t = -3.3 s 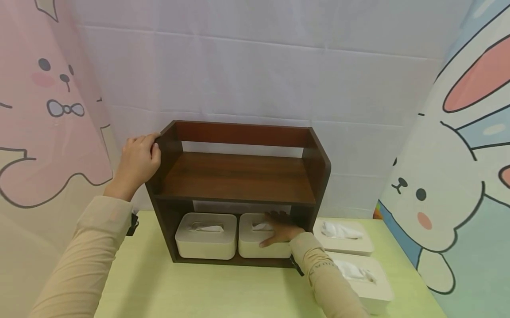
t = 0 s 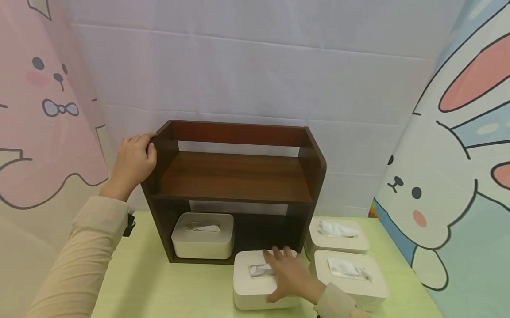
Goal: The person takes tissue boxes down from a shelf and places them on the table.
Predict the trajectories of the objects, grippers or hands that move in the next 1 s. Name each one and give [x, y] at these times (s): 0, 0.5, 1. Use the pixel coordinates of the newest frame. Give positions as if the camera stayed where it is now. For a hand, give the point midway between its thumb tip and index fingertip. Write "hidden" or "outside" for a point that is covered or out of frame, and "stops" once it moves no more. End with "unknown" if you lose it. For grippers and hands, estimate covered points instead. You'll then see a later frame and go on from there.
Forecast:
cream tissue box: [267, 278] [268, 289] [268, 293]
right hand: [264, 275] [265, 287] [265, 292]

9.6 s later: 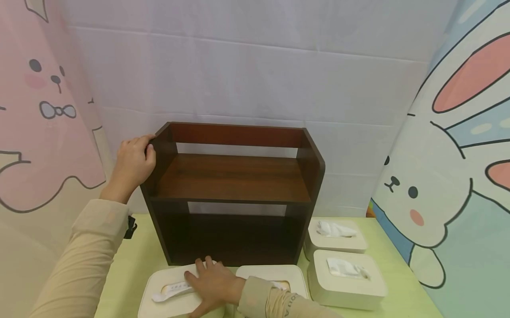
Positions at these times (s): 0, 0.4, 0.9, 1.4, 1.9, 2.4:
right hand: [186, 297] [187, 298] [187, 298] [186, 292] [196, 274] [218, 255]

